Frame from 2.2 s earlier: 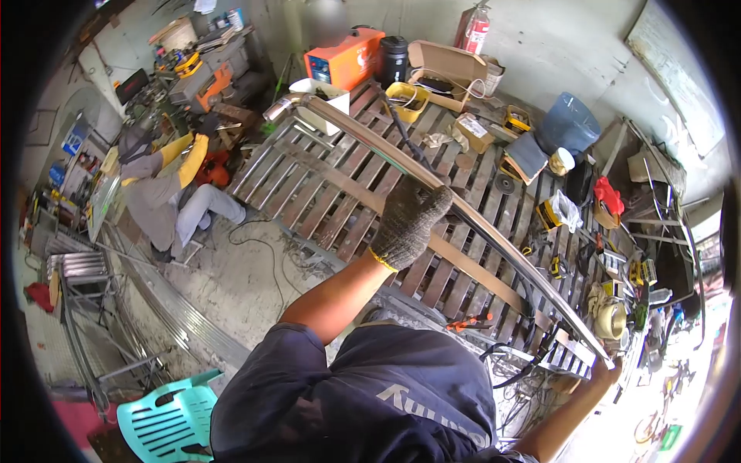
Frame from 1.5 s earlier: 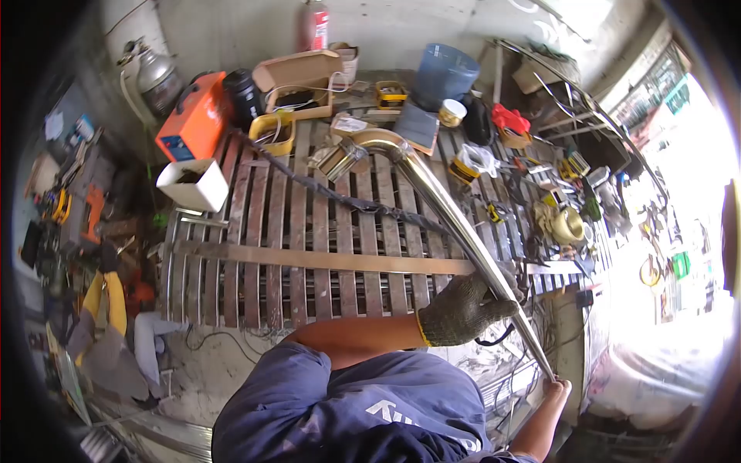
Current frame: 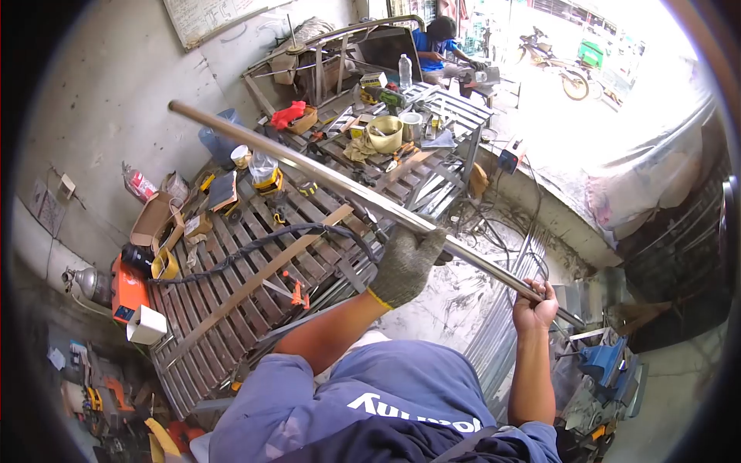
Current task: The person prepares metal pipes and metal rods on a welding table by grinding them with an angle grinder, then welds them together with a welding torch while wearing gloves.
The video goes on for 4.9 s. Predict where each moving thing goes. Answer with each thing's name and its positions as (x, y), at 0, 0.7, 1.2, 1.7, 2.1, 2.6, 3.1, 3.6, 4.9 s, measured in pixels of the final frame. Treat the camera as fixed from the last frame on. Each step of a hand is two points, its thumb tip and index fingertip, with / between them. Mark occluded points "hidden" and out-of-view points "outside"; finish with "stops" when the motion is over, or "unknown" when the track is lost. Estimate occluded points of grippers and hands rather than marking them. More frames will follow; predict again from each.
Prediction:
steel pipe with bent end: (399, 215) (491, 155) (459, 21) (382, 5) (345, 35) (341, 43) (353, 38) (331, 36) (331, 36)
left hand: (443, 234)/(441, 232) (533, 200)/(525, 186) (451, 14)/(449, 20) outside (332, 20)/(336, 23) (318, 36)/(325, 37) (324, 29)/(332, 40) (377, 63)/(370, 68) (427, 336)/(413, 343)
right hand: (549, 282)/(544, 289) (552, 231)/(538, 231) (475, 144)/(461, 159) (463, 121)/(458, 137) (471, 110)/(470, 127) (467, 102)/(466, 117) (473, 111)/(472, 127) (498, 135)/(497, 143) (459, 272)/(444, 267)

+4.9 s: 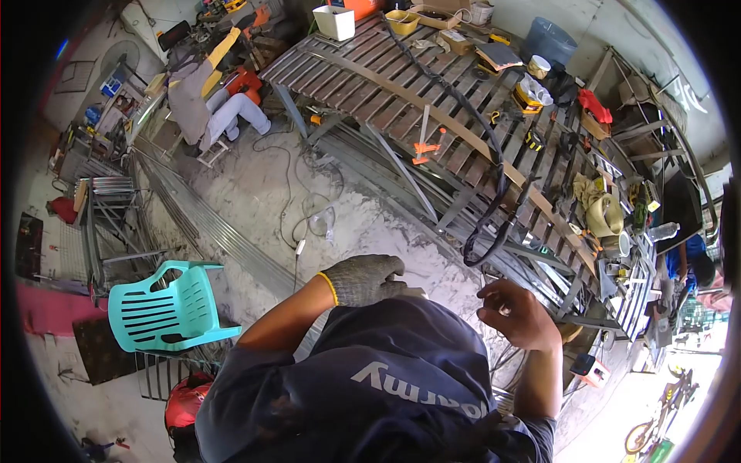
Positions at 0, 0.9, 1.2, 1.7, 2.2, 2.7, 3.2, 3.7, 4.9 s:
orange and black bar clamp: (425, 144) (425, 144) (425, 144) (428, 141) (428, 147) (433, 147) (429, 142) (412, 137) (292, 82)
left hand: (403, 288)/(395, 274) (307, 201)/(308, 196) (369, 169)/(369, 146) (430, 147)/(423, 148) (423, 163)/(425, 162) (421, 159)/(426, 159) (419, 154)/(425, 154) (394, 155)/(395, 154) (294, 93)/(278, 86)
right hand: (479, 315)/(483, 298) (352, 223)/(365, 208) (432, 156)/(444, 157) (434, 136)/(442, 144) (429, 135)/(446, 146) (441, 148)/(447, 148) (435, 142)/(440, 142) (425, 149)/(421, 144) (310, 101)/(320, 102)

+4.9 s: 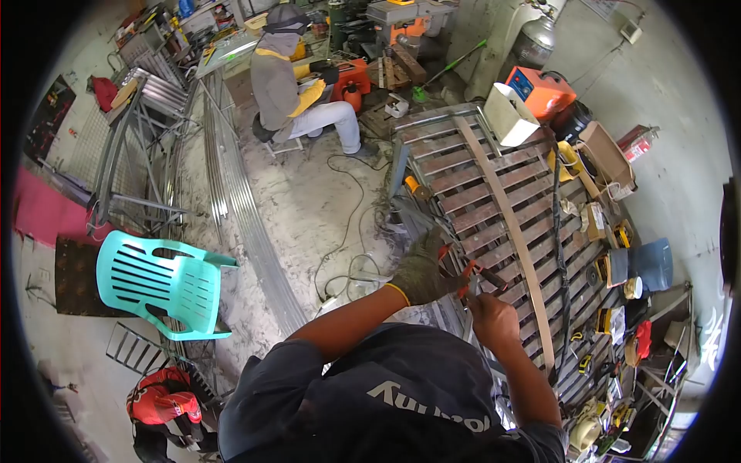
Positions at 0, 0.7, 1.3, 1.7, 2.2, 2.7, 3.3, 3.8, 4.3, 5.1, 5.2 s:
orange and black bar clamp: (472, 279) (508, 302) (584, 331) (608, 347) (606, 333) (605, 336) (620, 333) stops
left hand: (462, 285)/(441, 236) (511, 293)/(503, 279) (532, 322)/(539, 280) (522, 320)/(516, 285) (495, 332)/(479, 303) (512, 334)/(499, 304) (505, 333)/(492, 304) (497, 323)/(488, 293) (535, 299)/(550, 282) (533, 330)/(554, 318) (534, 331)/(555, 318)
right hand: (471, 305)/(478, 308) (517, 341)/(521, 342) (585, 370)/(580, 372) (598, 343)/(594, 342) (606, 319)/(600, 317) (597, 324)/(597, 327) (612, 330)/(615, 334) (599, 337)/(608, 332) (538, 365)/(537, 364) (524, 421)/(529, 432) (524, 422)/(529, 430)

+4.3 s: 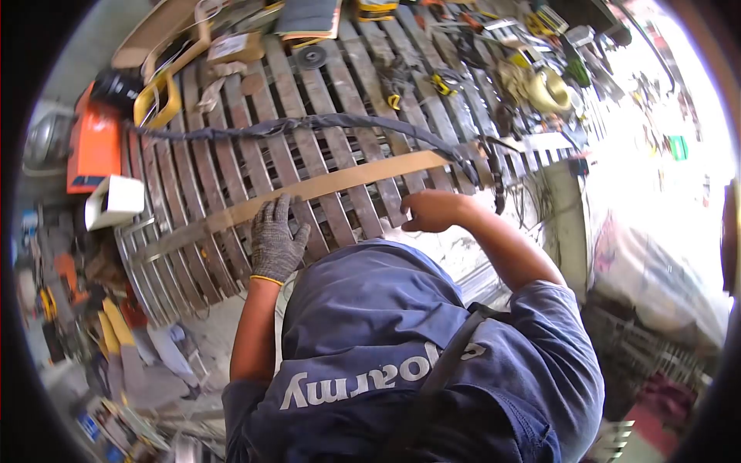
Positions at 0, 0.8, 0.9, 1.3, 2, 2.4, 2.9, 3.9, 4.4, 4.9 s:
welding torch with black sleeved cable: (492, 162) (502, 172) (500, 168) (559, 140) (623, 56) (662, 142) (680, 191) (680, 136) (491, 69) (449, 73)
left hand: (306, 227)/(285, 195) (359, 200)/(349, 160) (361, 197)/(350, 158) (403, 173)/(403, 134) (445, 163)/(435, 154) (447, 188)/(437, 184) (451, 154)/(459, 152) outside (345, 202)/(324, 174) (380, 186)/(371, 150)
right hand: (407, 225)/(408, 210) (492, 193)/(510, 184) (493, 190)/(508, 180) (556, 169)/(556, 160) (631, 67)/(618, 45) (677, 163)/(663, 142) (684, 220)/(687, 222) (670, 152)/(674, 134) (501, 69)/(502, 63) (472, 69)/(473, 60)

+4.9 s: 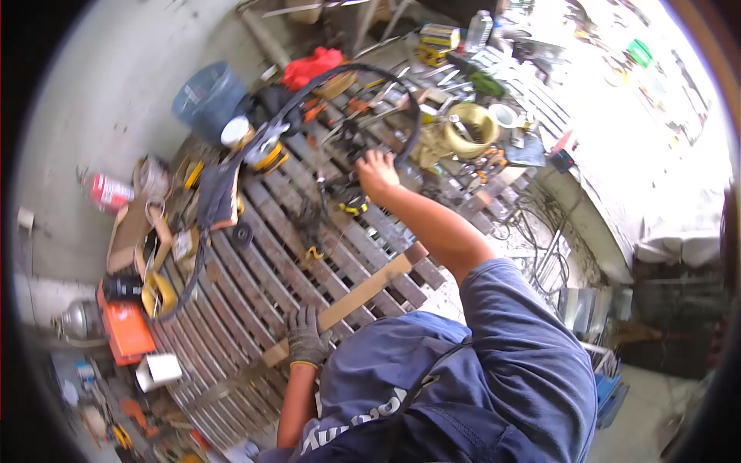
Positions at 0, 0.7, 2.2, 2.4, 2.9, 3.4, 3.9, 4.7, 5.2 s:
long flat steel strip: (359, 296) (401, 321) (536, 441) (539, 437) (579, 387) (597, 311) (630, 260) (619, 212) (568, 206)
left hand: (329, 334)/(310, 308) (347, 370)/(333, 348) (504, 461)/(508, 440) (512, 457)/(513, 435) (548, 412)/(544, 392) (592, 329)/(586, 319) (620, 274)/(618, 260) (603, 211)/(602, 204) (536, 207)/(534, 200)
right hand: (366, 177)/(364, 166) (460, 371)/(471, 348) (596, 422)/(597, 405) (602, 416)/(602, 400) (632, 373)/(629, 350) (660, 269)/(650, 264) (691, 231)/(683, 225) (679, 206)/(676, 204) (644, 174)/(640, 176)

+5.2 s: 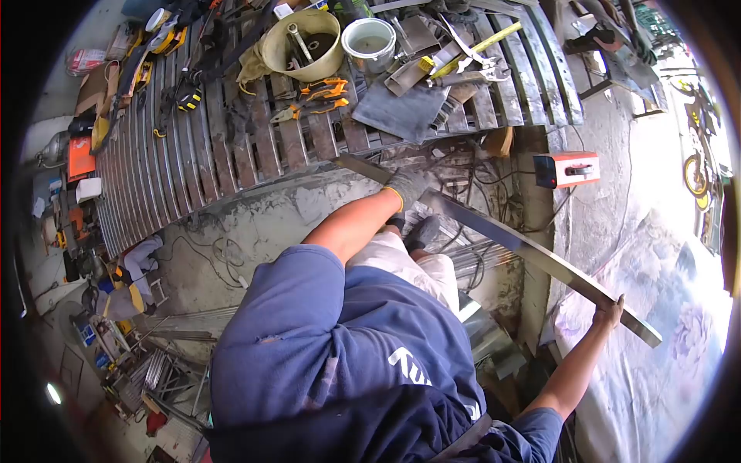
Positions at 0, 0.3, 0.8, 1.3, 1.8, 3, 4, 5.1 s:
long flat steel strip: (480, 223) (475, 199) (436, 176) hidden hidden hidden hidden hidden
left hand: (416, 190)/(424, 180) (403, 168)/(407, 158) (369, 159)/(371, 150) (349, 211)/(347, 202) (339, 319)/(330, 317) outside unknown
right hand: (619, 294)/(615, 288) (581, 232)/(573, 242) (472, 166)/(468, 174) (397, 167)/(401, 172) (481, 211)/(491, 214) unknown

